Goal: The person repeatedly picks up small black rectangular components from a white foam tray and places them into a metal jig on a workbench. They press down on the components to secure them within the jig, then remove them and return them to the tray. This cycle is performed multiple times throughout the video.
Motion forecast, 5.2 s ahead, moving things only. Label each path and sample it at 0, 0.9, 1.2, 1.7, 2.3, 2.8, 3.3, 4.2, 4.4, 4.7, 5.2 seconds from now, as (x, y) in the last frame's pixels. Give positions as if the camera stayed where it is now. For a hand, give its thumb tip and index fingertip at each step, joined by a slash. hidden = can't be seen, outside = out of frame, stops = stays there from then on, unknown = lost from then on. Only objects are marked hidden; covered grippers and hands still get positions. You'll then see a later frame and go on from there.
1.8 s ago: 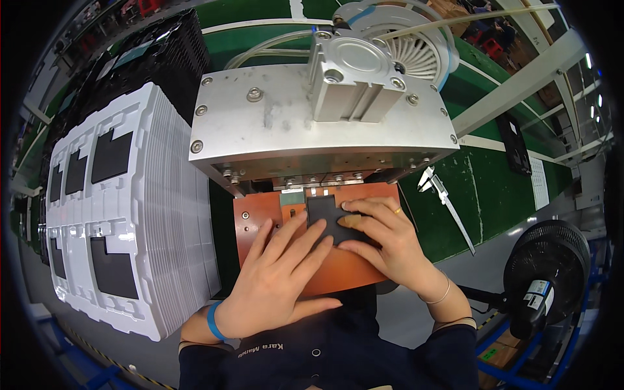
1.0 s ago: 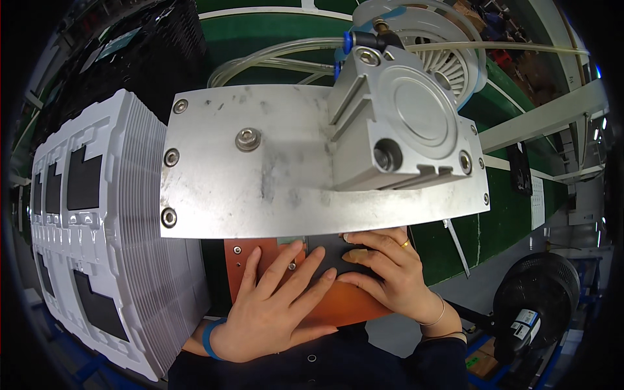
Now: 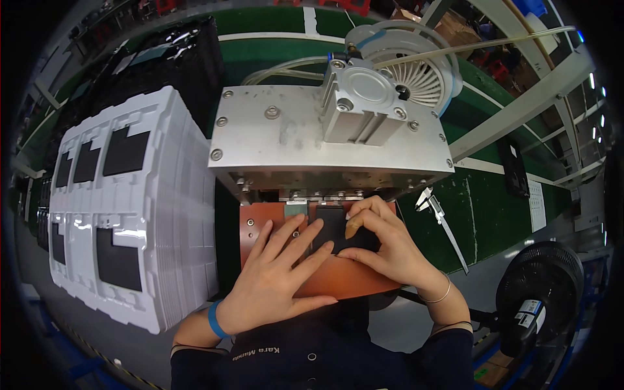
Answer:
black L-shaped battery cell: (339, 230) (48, 261) (64, 241) (84, 245) (85, 251) (80, 254) stops
black L-shaped battery cell: (118, 262) (118, 262) (118, 262) (118, 262) (118, 262) (115, 256) (91, 245) (330, 261) (328, 260) (327, 257) (332, 254)
black L-shaped battery cell: (58, 245) (58, 245) (58, 245) (58, 245) (58, 245) (71, 239) (48, 225) (106, 198) stops
right hand: (347, 253)/(351, 234) (335, 261)/(333, 251) (353, 217)/(350, 199) (349, 221)/(346, 201) (368, 225)/(371, 219) (141, 270)/(144, 224) (134, 249)/(124, 210) (336, 246)/(329, 234) (340, 249)/(328, 232) (340, 241)/(327, 225) (345, 262)/(346, 236)

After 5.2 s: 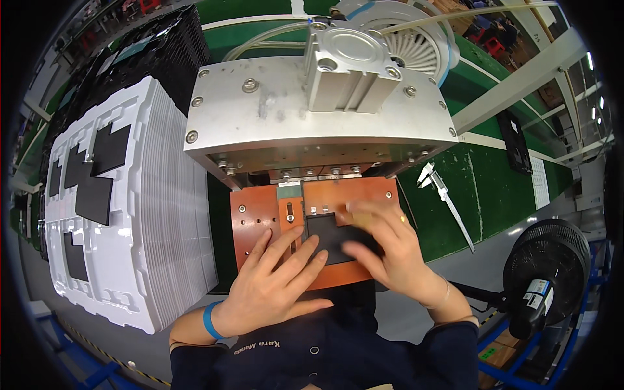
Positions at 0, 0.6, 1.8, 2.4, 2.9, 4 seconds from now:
black L-shaped battery cell: (331, 237) (329, 207) (329, 214) (342, 236) (323, 292) (50, 243)
left hand: (326, 306)/(321, 256) (333, 290)/(322, 232) (331, 294)/(322, 237) (324, 269)/(312, 223) (304, 289)/(306, 271) (41, 252)/(34, 240)
right hand: (346, 245)/(346, 217) (342, 236)/(345, 212) (341, 240)/(349, 222) (357, 248)/(375, 224) (307, 264)/(308, 255) (118, 212)/(104, 175)

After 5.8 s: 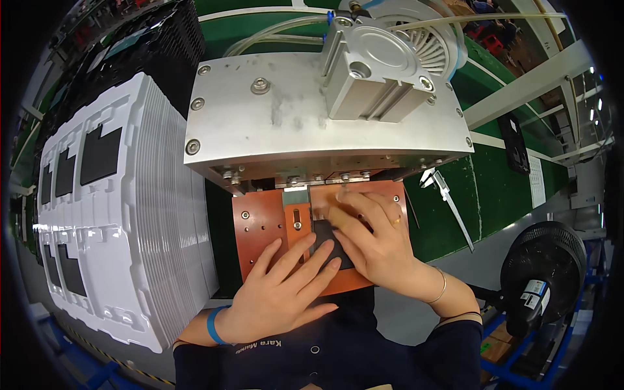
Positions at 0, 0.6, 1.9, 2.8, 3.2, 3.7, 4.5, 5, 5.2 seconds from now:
black L-shaped battery cell: (331, 245) (333, 243) (335, 220) (333, 223) (334, 211) (344, 243) (127, 231) (127, 231) (125, 226)
white six-pocket tray: (76, 216) (76, 216) (76, 216) (76, 216) (76, 216) (76, 216) (76, 216) (89, 184) (68, 207)
left hand: (329, 307)/(331, 265) (330, 303)/(331, 262) (340, 299)/(336, 242) (336, 296)/(337, 242) (333, 284)/(335, 234) (327, 291)/(312, 241) (43, 249)/(40, 247) (45, 217)/(48, 228) (37, 202)/(40, 212)
right hand: (345, 234)/(330, 212) (349, 233)/(341, 216) (349, 243)/(351, 221) (347, 243)/(354, 224) (347, 238)/(350, 219) (355, 279)/(379, 252) (182, 334)/(143, 322) unknown

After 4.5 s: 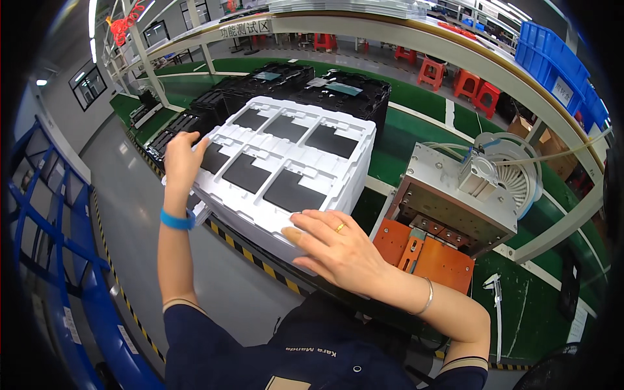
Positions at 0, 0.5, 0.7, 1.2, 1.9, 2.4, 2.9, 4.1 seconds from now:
black L-shaped battery cell: (247, 173) (247, 173) (248, 164) (241, 156) (191, 140) hidden hidden hidden
black L-shaped battery cell: (214, 159) (214, 159) (211, 143) (197, 136) (166, 168) (204, 193) (197, 196) hidden
black L-shaped battery cell: (293, 193) (293, 193) (296, 188) (295, 185) (218, 115) hidden hidden hidden
white six-pocket tray: (268, 149) (272, 147) (271, 142) (264, 126) (183, 135) (201, 167) (199, 164) hidden
black L-shaped battery cell: hidden hidden hidden hidden (334, 142) (334, 142) (334, 142) (440, 268)
black L-shaped battery cell: hidden hidden hidden hidden (251, 119) (251, 119) (251, 119) (303, 148)
left hand: (211, 139)/(204, 135) (224, 128)/(210, 137) (229, 114)/(213, 122) (207, 93)/(214, 96) (149, 161)/(153, 159) (186, 186)/(175, 190) (172, 143)/(166, 136) (331, 123)/(319, 122)

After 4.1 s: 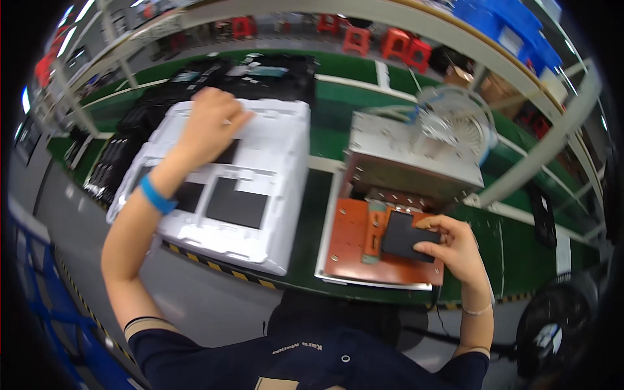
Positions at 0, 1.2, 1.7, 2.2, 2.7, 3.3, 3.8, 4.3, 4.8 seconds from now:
black L-shaped battery cell: (406, 238) (388, 254) (392, 247) (394, 233) (393, 241) (393, 242) (402, 232) (360, 263) (176, 127)
black L-shaped battery cell: (224, 151) (215, 149) stops
left hand: (248, 116)/(236, 118) (373, 304)/(380, 266) (378, 301)/(383, 254) (383, 283)/(385, 243) (381, 290)/(385, 249) (380, 290)/(385, 251) (382, 280)/(389, 240) (334, 269)/(332, 228) (167, 123)/(162, 115)
right hand: (413, 248)/(414, 228) (396, 248)/(390, 232) (397, 269)/(404, 249) (397, 254)/(404, 236) (398, 257)/(405, 240) (398, 258)/(407, 246) (403, 252)/(410, 236) (392, 259)/(394, 222) (220, 163)/(221, 143)

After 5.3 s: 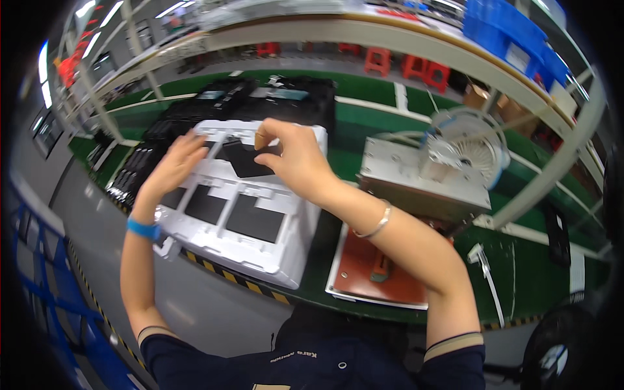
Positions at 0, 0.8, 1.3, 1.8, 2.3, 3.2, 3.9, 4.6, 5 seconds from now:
black L-shaped battery cell: (248, 160) (402, 273) (398, 274) (402, 272) (406, 249) (404, 257) (403, 252) (400, 276) (365, 289)
left hand: (201, 157)/(204, 141) (379, 320)/(394, 282) (380, 324)/(394, 286) (382, 325)/(394, 282) (392, 304)/(396, 263) (390, 311)/(396, 271) (388, 306)/(396, 268) (389, 288)/(388, 268) (350, 285)/(353, 274)
right hand: (260, 164)/(262, 147) (407, 266)/(406, 257) (406, 266)/(401, 252) (407, 295)/(414, 274) (407, 273)/(414, 256) (408, 277)/(415, 262) (407, 275)/(414, 261) (409, 290)/(425, 273) (405, 285)/(410, 265)

